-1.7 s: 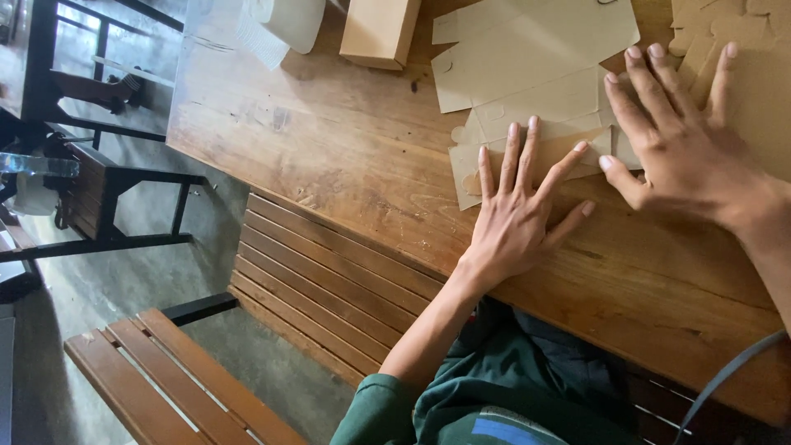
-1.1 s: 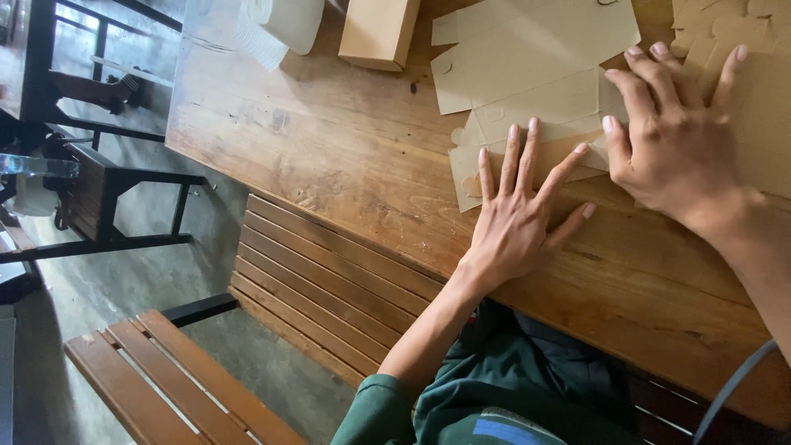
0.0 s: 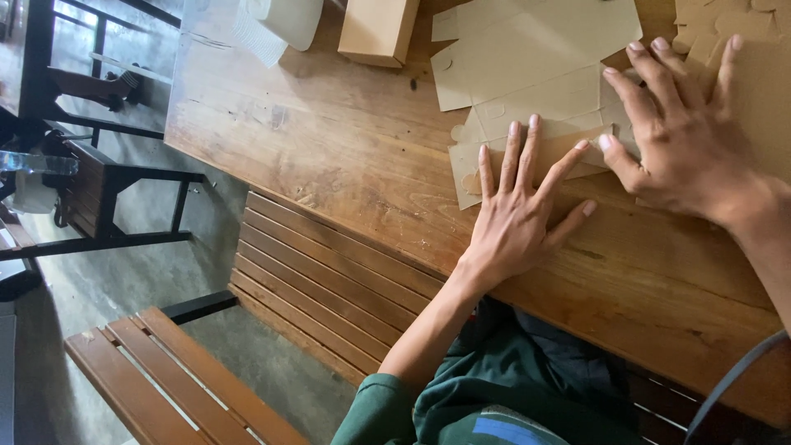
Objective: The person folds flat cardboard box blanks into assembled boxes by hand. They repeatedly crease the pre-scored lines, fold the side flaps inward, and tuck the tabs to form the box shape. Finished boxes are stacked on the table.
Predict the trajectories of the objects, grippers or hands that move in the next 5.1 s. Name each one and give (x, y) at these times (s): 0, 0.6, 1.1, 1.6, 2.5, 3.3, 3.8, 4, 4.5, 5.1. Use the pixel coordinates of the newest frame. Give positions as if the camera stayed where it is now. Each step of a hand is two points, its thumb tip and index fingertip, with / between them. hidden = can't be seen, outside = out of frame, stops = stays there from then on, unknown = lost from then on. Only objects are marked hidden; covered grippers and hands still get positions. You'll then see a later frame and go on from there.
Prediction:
left hand: (592, 210)/(582, 142) (591, 210)/(581, 142) (590, 209)/(582, 143) (590, 208)/(580, 143) (585, 207)/(580, 147) (486, 201)/(467, 174) (494, 204)/(480, 174) (492, 202)/(493, 188) (491, 186)/(464, 143) (490, 168)/(464, 125)
right hand: (605, 144)/(611, 70) (609, 126)/(615, 72) (597, 162)/(601, 75) (598, 136)/(601, 75) (600, 160)/(599, 75) (608, 119)/(583, 83) (583, 146)/(575, 146) (541, 174)/(542, 133) (523, 216)/(510, 161) (524, 213)/(512, 161)

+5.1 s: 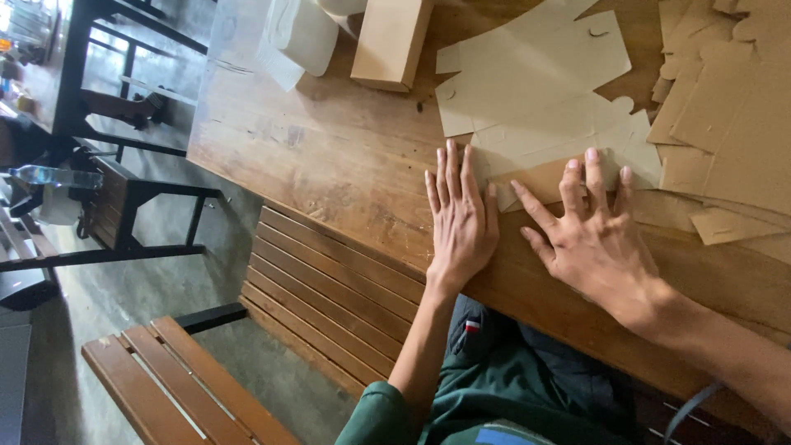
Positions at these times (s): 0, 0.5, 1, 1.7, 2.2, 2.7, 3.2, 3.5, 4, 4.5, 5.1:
flat die-cut cardboard box blank: (540, 116) (540, 118) (539, 119) (540, 119) (541, 122) (544, 119) (543, 119) (545, 120) (542, 124) (538, 127) (524, 160)
left hand: (491, 190)/(468, 150) (498, 211)/(470, 170) (490, 180)/(472, 135) (497, 191)/(471, 142) (500, 207)/(472, 158) (499, 180)/(468, 131) (503, 204)/(480, 154) (503, 189)/(479, 138) (504, 198)/(473, 144) (511, 218)/(497, 186) (495, 277)/(514, 243)
right hand: (525, 233)/(512, 184) (526, 237)/(512, 184) (525, 235)/(512, 185) (527, 237)/(514, 186) (528, 237)/(513, 186) (528, 237)/(512, 188) (529, 239)/(514, 187) (528, 237)/(512, 188) (529, 241)/(512, 190) (565, 204)/(572, 148) (632, 188)/(619, 185)

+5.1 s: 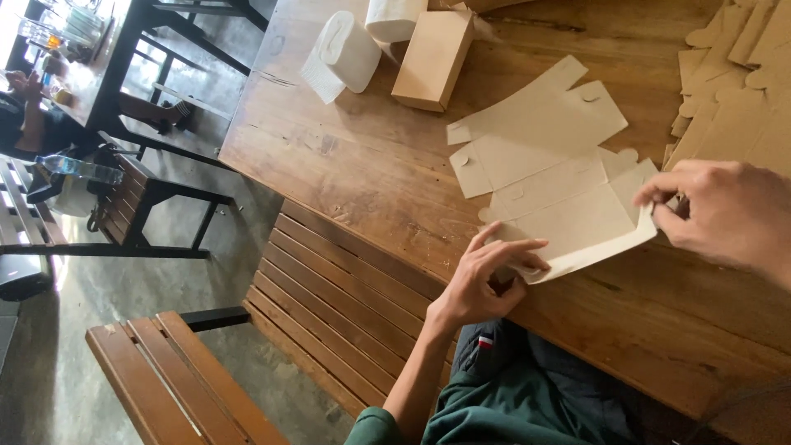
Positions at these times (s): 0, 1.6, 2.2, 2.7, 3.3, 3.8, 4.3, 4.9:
flat die-cut cardboard box blank: (552, 173) (632, 165) (605, 169) stops
left hand: (518, 281)/(542, 246) (620, 211)/(632, 115) (568, 186)/(576, 142) (596, 202)/(607, 111) (605, 207)/(611, 109) stops

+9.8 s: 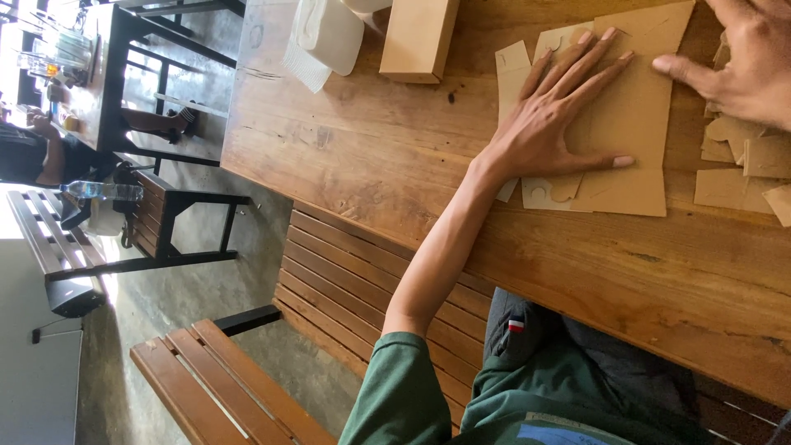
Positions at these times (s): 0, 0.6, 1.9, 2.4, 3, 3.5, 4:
flat die-cut cardboard box blank: (627, 117) (624, 118) (632, 115) (663, 116) (663, 126) (605, 125) (620, 124)
left hand: (631, 164)/(628, 55) (555, 70)/(546, 51) (542, 89)/(620, 40) (571, 97)/(638, 57) (533, 82)/(513, 53) (502, 65)/(486, 24) (595, 119)/(596, 66)
right hand: (659, 58)/outside (639, 122)/(676, 2) unknown

